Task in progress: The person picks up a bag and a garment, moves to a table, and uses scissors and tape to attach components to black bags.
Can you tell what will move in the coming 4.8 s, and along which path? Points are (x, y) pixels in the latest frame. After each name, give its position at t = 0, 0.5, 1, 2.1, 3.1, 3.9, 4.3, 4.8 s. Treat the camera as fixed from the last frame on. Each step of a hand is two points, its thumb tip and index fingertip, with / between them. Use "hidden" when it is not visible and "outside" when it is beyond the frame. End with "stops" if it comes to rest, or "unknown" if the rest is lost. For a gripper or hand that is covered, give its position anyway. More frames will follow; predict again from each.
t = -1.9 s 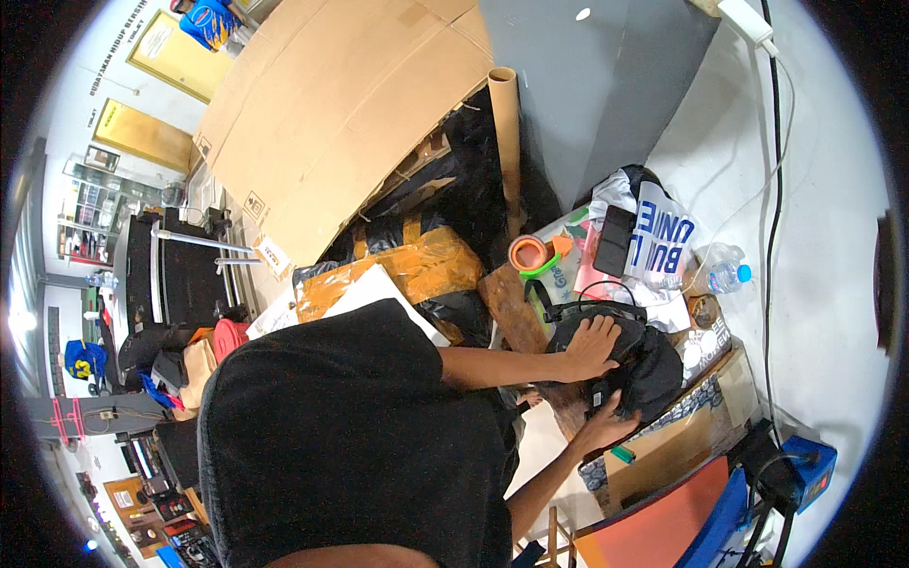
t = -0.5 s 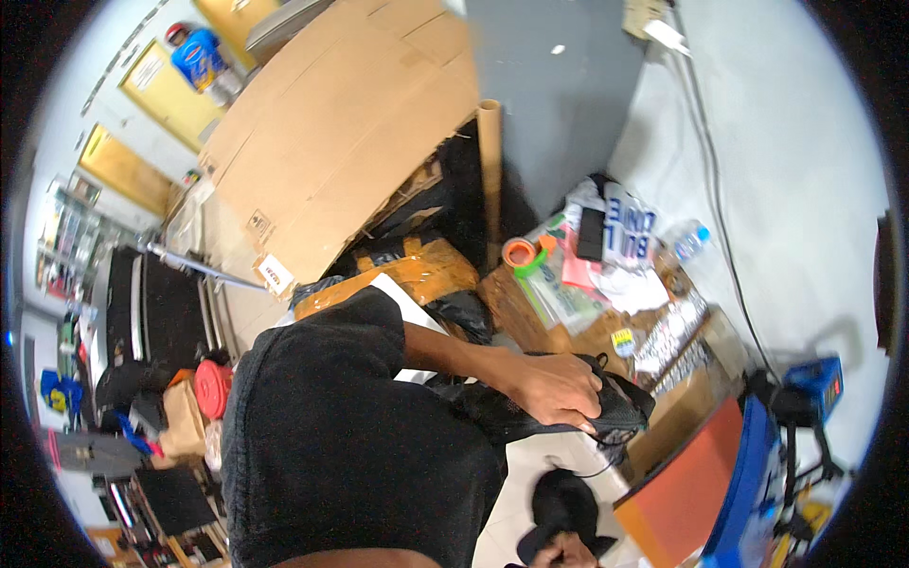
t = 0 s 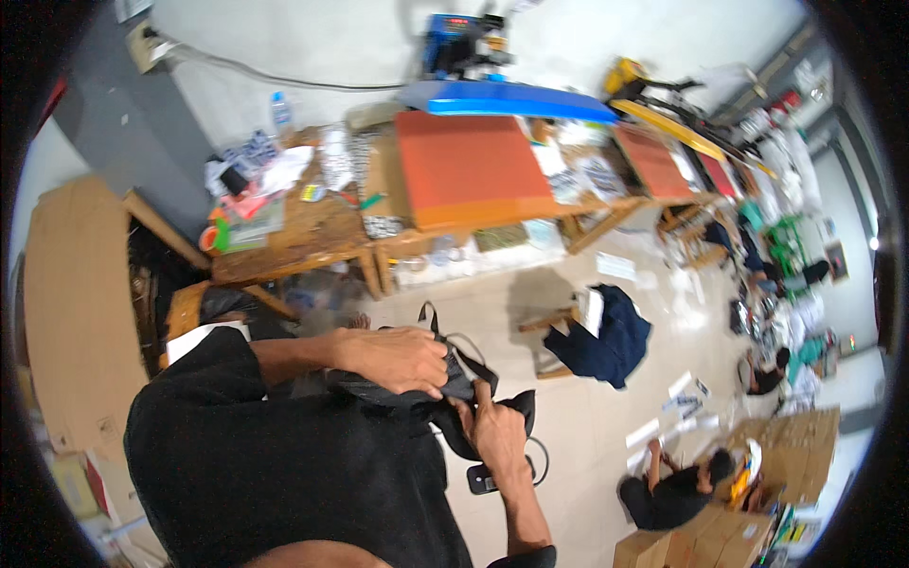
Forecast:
black waist bag: (423, 381) (603, 450) (715, 429) (779, 366) (792, 393) (814, 390) (816, 393) (811, 407)
black cap with wired device: (486, 425) (586, 487) (696, 454) (776, 375) (791, 397) (812, 394) (815, 399) (810, 410)
left hand: (427, 404)/(417, 386) (603, 465)/(601, 451) (719, 433)/(718, 422) (791, 340)/(792, 338) (795, 370)/(794, 370) (797, 386)/(795, 386) (810, 381)/(808, 381) (808, 387)/(807, 387)
right hand: (449, 404)/(474, 386) (599, 478)/(600, 480) (705, 453)/(704, 452) (782, 378)/(780, 382) (797, 402)/(794, 406) (817, 396)/(815, 398) (820, 399)/(818, 401) (813, 413)/(812, 414)

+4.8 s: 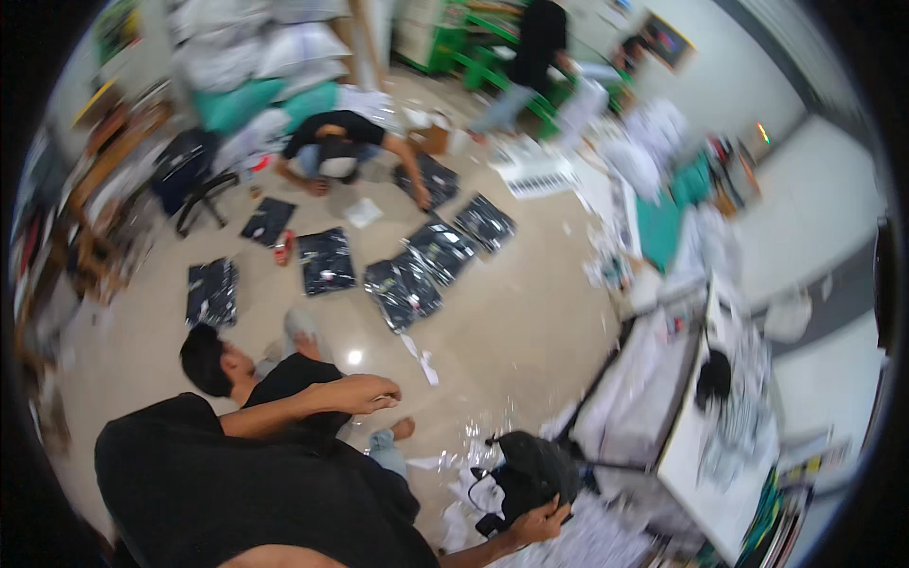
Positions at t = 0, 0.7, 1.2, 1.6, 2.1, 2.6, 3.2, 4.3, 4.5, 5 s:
black waist bag: (541, 463) (588, 555) outside outside outside outside hidden hidden hidden hidden
black cap with wired device: (518, 493) (568, 565) outside outside outside outside outside hidden hidden hidden
left hand: (391, 405)/(394, 400) (571, 540)/(590, 535) (610, 559)/(616, 561) outside outside outside unknown
right hand: (559, 499)/(564, 498) outside outside outside outside outside unknown

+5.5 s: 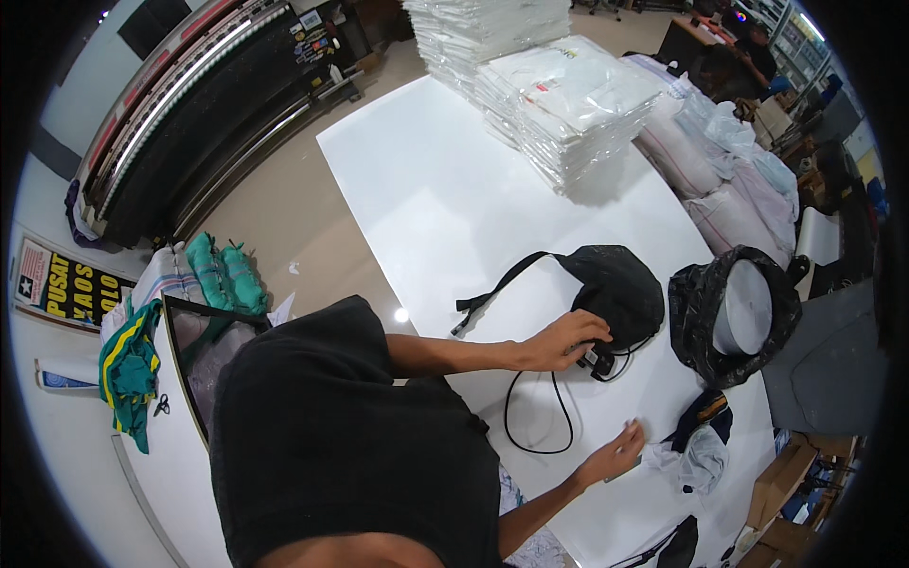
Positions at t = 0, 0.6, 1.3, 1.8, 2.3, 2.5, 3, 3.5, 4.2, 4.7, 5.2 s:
black waist bag: (619, 285) (619, 285) (650, 289) (621, 277) stops
left hand: (588, 353)/(609, 340) (581, 356)/(602, 352) (646, 273)/(647, 275) (639, 272)/(629, 267) (606, 292)/(611, 277) (615, 319)/(619, 294) unknown
right hand: (633, 431)/(633, 424) (549, 526)/(547, 519) (602, 455)/(596, 448) (604, 409)/(597, 405) (587, 467)/(579, 461) (570, 508)/(569, 502) unknown

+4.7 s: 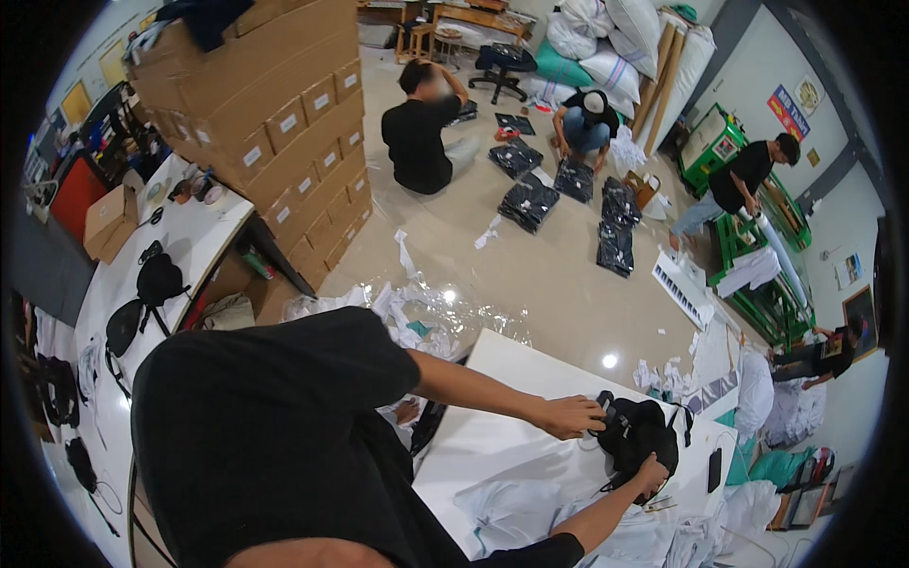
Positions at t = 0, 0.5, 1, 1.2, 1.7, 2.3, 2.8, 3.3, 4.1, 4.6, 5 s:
black waist bag: (656, 457) (665, 462) (659, 476) (662, 455) hidden hidden hidden hidden (89, 499) stops
black cap with wired device: (629, 423) (646, 426) (651, 413) (627, 392) outside hidden hidden hidden hidden hidden hidden
left hand: (577, 436)/(601, 425) (618, 441)/(623, 438) (626, 427)/(630, 422) (609, 416)/(607, 409) (252, 424)/(256, 409) (109, 532)/(108, 528) unknown
right hand: (653, 452)/(661, 472) (654, 468)/(658, 476) (674, 480)/(669, 487) (686, 469)/(679, 478) (252, 361)/(261, 345) (107, 462)/(107, 454) unknown

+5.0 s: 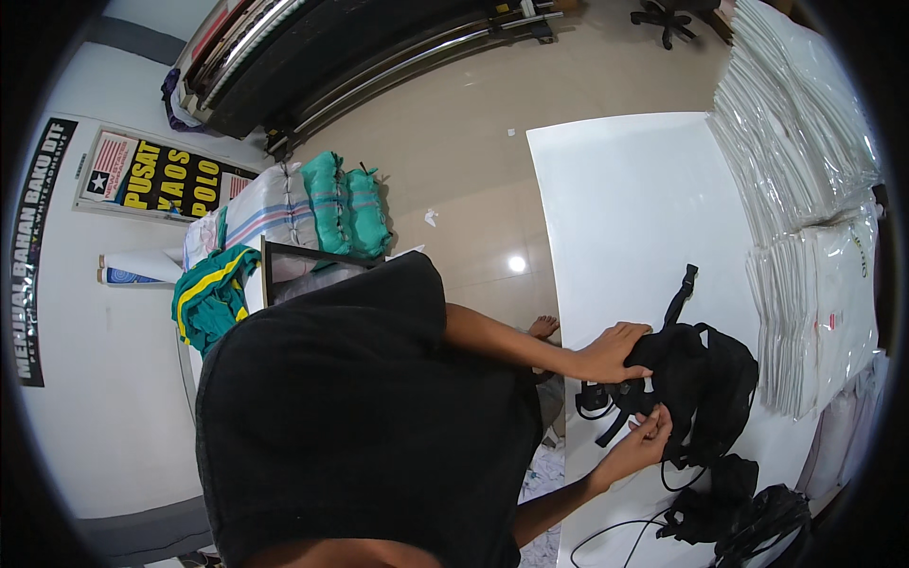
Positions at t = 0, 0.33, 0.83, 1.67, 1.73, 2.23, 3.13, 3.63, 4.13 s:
black cap with wired device: (662, 373) (660, 373) (654, 372) (647, 347) (650, 344) (650, 338) (647, 362) (655, 366) (658, 397)
left hand: (645, 375)/(651, 331) (654, 364)/(659, 352) (649, 361)/(653, 367) (644, 326)/(648, 333) (645, 323)/(646, 330) (643, 317)/(645, 321) (661, 351)/(662, 351) (674, 350)/(673, 323) (592, 540)/(608, 535)
right hand: (657, 417)/(662, 408) (652, 389)/(659, 389) (659, 387)/(661, 387) (669, 367)/(667, 370) (669, 368)/(665, 371) (667, 365)/(662, 366) (653, 459)/(653, 448) (542, 511)/(543, 502) (572, 506)/(577, 494)

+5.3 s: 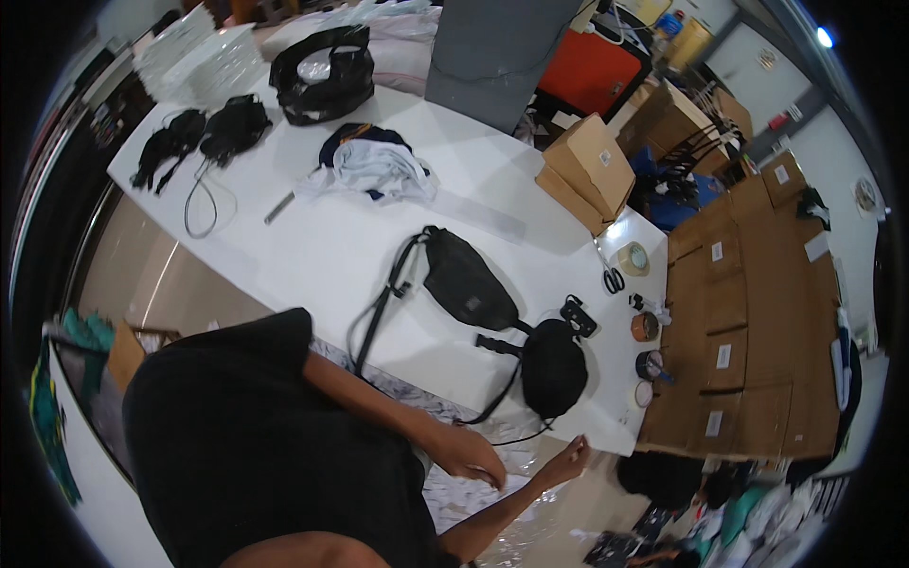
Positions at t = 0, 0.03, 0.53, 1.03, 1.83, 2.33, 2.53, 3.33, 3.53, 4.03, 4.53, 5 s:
cream masking tape roll: (643, 393) (643, 393) (649, 407) (653, 397) (636, 421) (632, 441) (624, 437) (614, 422) (616, 417) (592, 366) (609, 361) (634, 387)
black-handled scissors: (609, 273) (609, 273) (609, 273) (609, 273) (609, 273) (609, 273) (609, 273) (609, 273) (609, 273) (597, 271) (619, 359) (627, 429)
left hand: (487, 485)/(504, 490) (493, 477)/(510, 482) (615, 421)/(619, 406) (639, 408)/(643, 391) (616, 435)/(627, 423) (624, 451)/(631, 428) (625, 448)/(628, 418) (627, 420)/(617, 417) (627, 417)/(615, 418) (596, 357)/(591, 358) (621, 345)/(615, 356) (646, 379)/(632, 389)
right hand: (579, 442)/(584, 442) (595, 430)/(600, 431) (631, 417)/(635, 411) (684, 413)/(680, 391) (656, 416)/(650, 415) (652, 424)/(649, 422) (635, 424)/(643, 409) (646, 422)/(658, 403) (629, 416)/(625, 407) (604, 282)/(604, 277) (609, 373)/(614, 352) (613, 438)/(617, 417)

